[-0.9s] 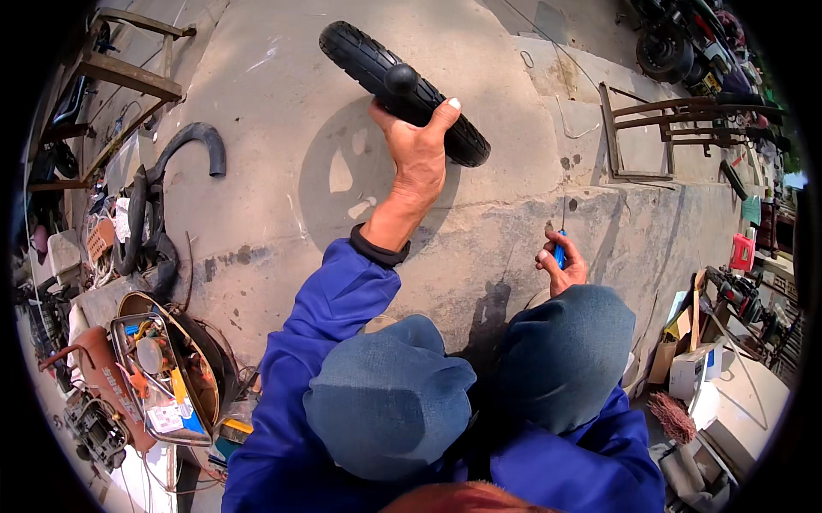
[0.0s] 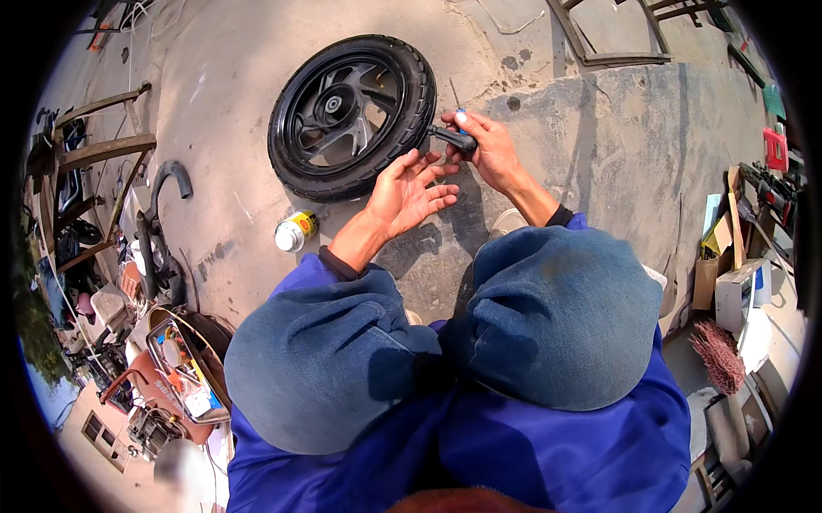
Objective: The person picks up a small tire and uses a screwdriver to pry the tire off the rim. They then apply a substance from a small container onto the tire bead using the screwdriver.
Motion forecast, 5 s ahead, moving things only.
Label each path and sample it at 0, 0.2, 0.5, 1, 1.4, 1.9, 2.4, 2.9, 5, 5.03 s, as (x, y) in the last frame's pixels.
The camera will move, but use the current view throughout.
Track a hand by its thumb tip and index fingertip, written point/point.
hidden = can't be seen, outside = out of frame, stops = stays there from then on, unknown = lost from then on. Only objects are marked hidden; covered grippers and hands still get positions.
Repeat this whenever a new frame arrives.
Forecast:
small black wheel with tire: (351, 118) (353, 116) (338, 103) stops
blue-handled screwdriver: (460, 113) (463, 120) (450, 123) (483, 167) (503, 160) (525, 133) (514, 125) (530, 130) (546, 159) (546, 159)
black-handled tire tool: (455, 139) (452, 145) (441, 141) (401, 146) stops
small can with yellow label: (298, 230) (298, 230) (298, 230) (298, 230) (352, 235) (500, 142) (505, 144) (503, 147) (498, 139) (498, 139)
round silver can lid: (286, 239) (286, 239) (286, 239) (286, 239) (338, 245) (501, 138) (504, 141) (503, 139) (489, 128) (489, 128)
left hand: (408, 148)/(445, 155) (402, 146)/(438, 166) (370, 146)/(409, 162) (294, 246)/(265, 213) (343, 263)/(343, 218) (480, 160)/(506, 120) (497, 157)/(496, 129) (491, 153)/(513, 124) (480, 141)/(492, 110) (480, 141)/(492, 111)
right hand: (457, 115)/(441, 120) (446, 138)/(444, 133) (433, 156)/(437, 137) (485, 181)/(480, 155) (498, 174)/(491, 153) (490, 178)/(512, 124) (487, 157)/(503, 120) (509, 164)/(518, 122) (550, 164)/(553, 153) (549, 166)/(552, 153)

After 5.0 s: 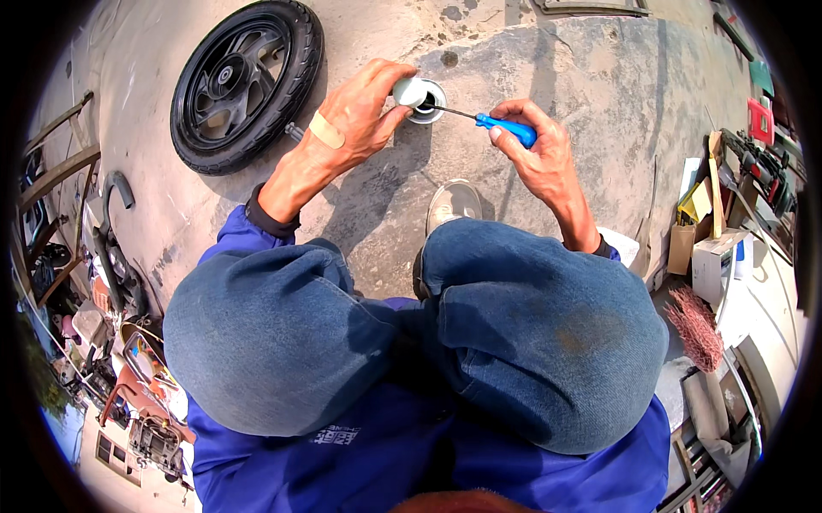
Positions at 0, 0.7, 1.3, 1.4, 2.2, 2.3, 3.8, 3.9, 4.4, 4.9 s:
small black wheel with tire: (247, 87) (247, 87) (247, 87) (247, 87) (250, 93) (256, 93) (271, 93) (273, 92) stops
blue-handled screwdriver: (488, 122) (486, 128) (454, 120) (424, 131) (332, 146) (345, 142) (393, 148) (388, 163) (397, 165) (396, 172)
black-handled tire tool: (294, 132) (294, 132) (294, 132) (294, 132) (294, 132) (310, 141) (335, 160) (331, 167) (335, 168) (339, 167)
round silver can lid: (410, 92) (424, 104) stops
left hand: (404, 108)/(415, 71) (406, 124)/(428, 89) (394, 125)/(405, 83) (341, 135)/(345, 98) (295, 138)/(272, 97) (297, 141)/(275, 99) (317, 138)/(294, 95) (319, 138)/(297, 94) stops
right hand: (492, 131)/(495, 115) (490, 140)/(475, 119) (406, 135)/(404, 129) (377, 140)/(375, 133) (317, 143)/(326, 135) (325, 147)/(332, 144) (363, 154)/(366, 152) (362, 154)/(365, 144) (369, 159)/(373, 142) (377, 165)/(378, 145)

